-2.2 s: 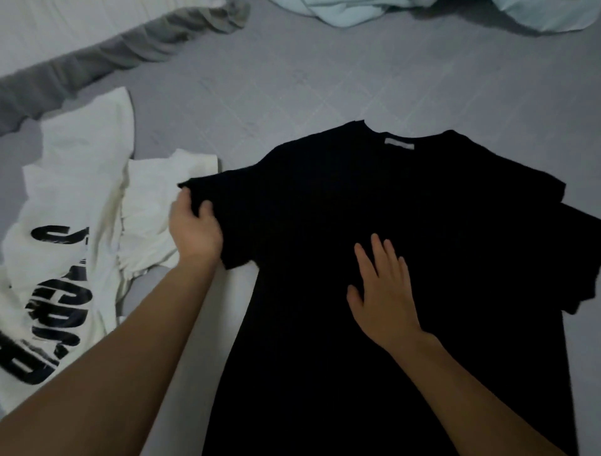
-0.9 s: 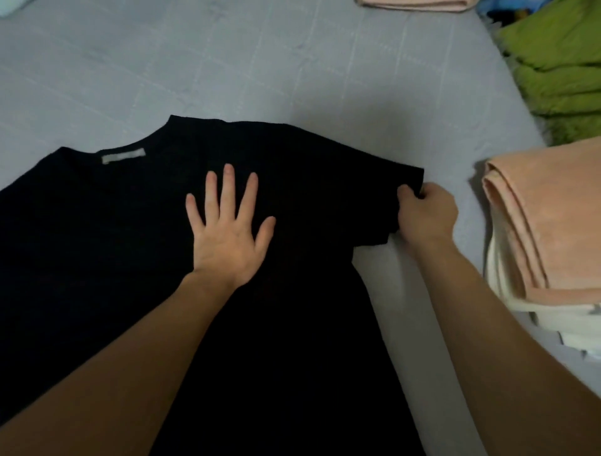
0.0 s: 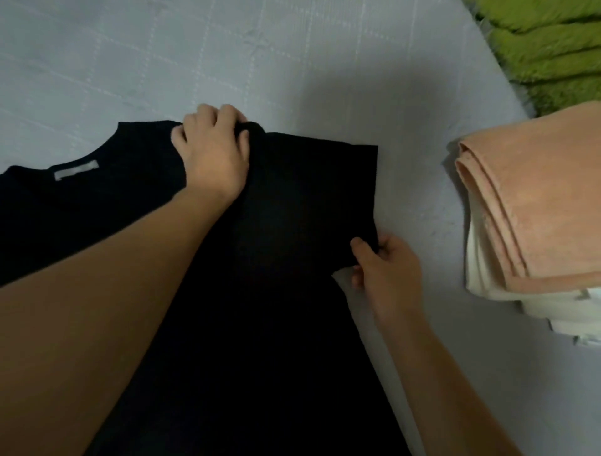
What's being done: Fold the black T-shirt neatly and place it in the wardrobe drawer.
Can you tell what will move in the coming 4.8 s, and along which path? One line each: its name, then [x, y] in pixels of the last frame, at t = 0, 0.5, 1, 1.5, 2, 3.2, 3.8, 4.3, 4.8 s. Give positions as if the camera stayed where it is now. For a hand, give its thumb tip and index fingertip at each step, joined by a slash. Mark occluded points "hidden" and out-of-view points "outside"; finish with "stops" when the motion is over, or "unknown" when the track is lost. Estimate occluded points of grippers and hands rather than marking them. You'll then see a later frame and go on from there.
black T-shirt: [193, 324] [165, 368] [174, 379] [166, 413] outside [163, 442] [177, 397] [198, 369] [130, 402]
left hand: [243, 132]/[238, 118] [217, 315]/[192, 277] outside outside outside outside [133, 355]/[103, 319] [135, 354]/[112, 315] outside
right hand: [358, 236]/[359, 244] [344, 342]/[349, 330] outside outside outside outside/[261, 405] [344, 208]/[380, 172] [273, 211]/[304, 173] [11, 414]/outside

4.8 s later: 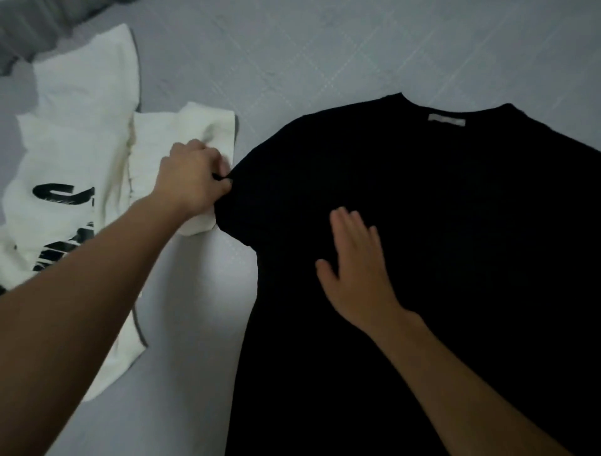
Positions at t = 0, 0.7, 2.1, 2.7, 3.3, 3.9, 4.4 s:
black T-shirt: [432, 301] [438, 305] [444, 366] [450, 353] [454, 337] [457, 307] [460, 311]
left hand: [229, 184]/[224, 177] [273, 178]/[267, 173] outside outside [331, 276]/[326, 243] [365, 194]/[342, 154] [459, 229]/[451, 186]
right hand: [322, 257]/[338, 208] [353, 187]/[342, 182] [367, 256]/[371, 262] [337, 330]/[337, 327] [391, 206]/[392, 214] [451, 224]/[450, 219] outside

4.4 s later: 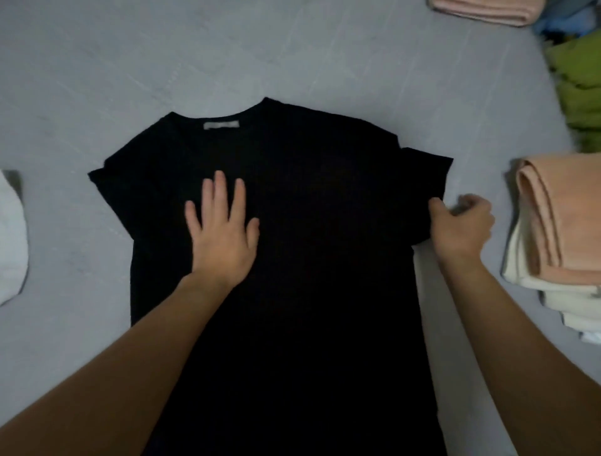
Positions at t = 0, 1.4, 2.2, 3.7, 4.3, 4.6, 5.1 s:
black T-shirt: [277, 291] [288, 321] [267, 328] [266, 351] [265, 363] [264, 376] [260, 388]
left hand: [254, 219]/[236, 183] [334, 224]/[323, 224] [315, 250]/[291, 245] outside outside outside outside
right hand: [436, 199]/[463, 199] [374, 369]/[394, 321] outside/[377, 441] outside outside outside outside

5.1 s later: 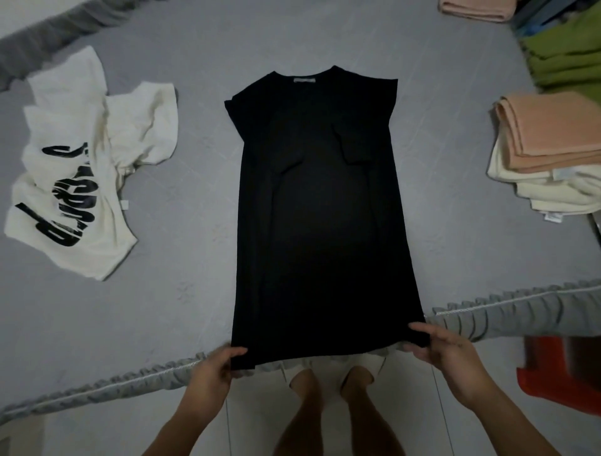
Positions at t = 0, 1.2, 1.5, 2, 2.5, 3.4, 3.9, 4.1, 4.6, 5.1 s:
black T-shirt: [321, 212] [321, 161] [321, 161] [320, 162] [321, 162] [326, 205] [327, 209] [327, 205] [329, 210] [328, 212]
left hand: [242, 369]/[246, 359] [238, 188]/[240, 198] [244, 213]/[246, 225] [246, 165]/[233, 159] [252, 92]/[251, 99] [253, 203]/[240, 203] [231, 208]/[228, 207] [301, 183]/[291, 165] [261, 196]/[243, 179] [274, 193]/[260, 171]
right hand: [426, 350]/[411, 330] [394, 171]/[394, 177] [403, 194]/[403, 206] [399, 170]/[405, 174] [376, 85]/[374, 90] [403, 213]/[412, 207] [410, 210]/[417, 201] [342, 197]/[351, 168] [408, 183]/[428, 162] [362, 199]/[374, 172]

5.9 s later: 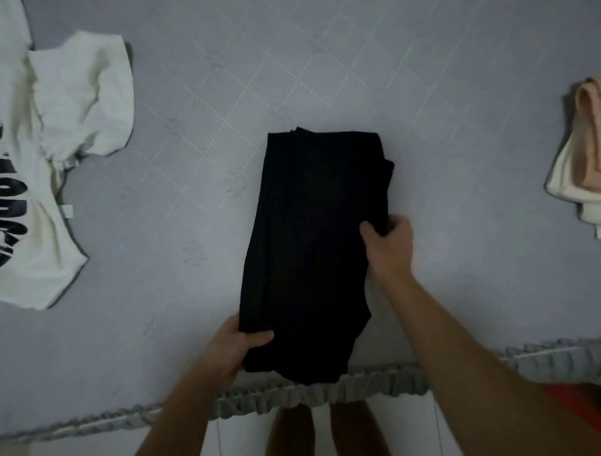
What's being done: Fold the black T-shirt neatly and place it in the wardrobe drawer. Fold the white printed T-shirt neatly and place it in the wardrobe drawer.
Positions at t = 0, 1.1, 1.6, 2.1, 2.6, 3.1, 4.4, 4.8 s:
black T-shirt: [315, 254] [329, 226] [316, 288] hidden hidden hidden hidden hidden
left hand: [277, 338]/[270, 317] [293, 200]/[267, 207] [245, 283]/[243, 273] unknown
right hand: [361, 221]/[381, 216] [371, 210]/[397, 206] [366, 266]/[365, 229] unknown

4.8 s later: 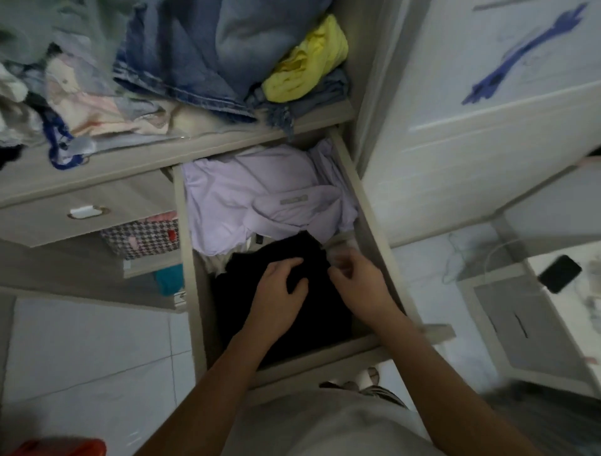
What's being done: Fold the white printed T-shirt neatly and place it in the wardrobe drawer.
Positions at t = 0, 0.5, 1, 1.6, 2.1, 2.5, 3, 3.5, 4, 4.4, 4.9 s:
black T-shirt: [286, 296] [360, 381] hidden hidden hidden hidden hidden hidden hidden hidden hidden
left hand: [305, 279]/[302, 258] [548, 419]/[575, 413] outside outside outside outside unknown
right hand: [331, 269]/[333, 259] outside outside outside outside outside unknown

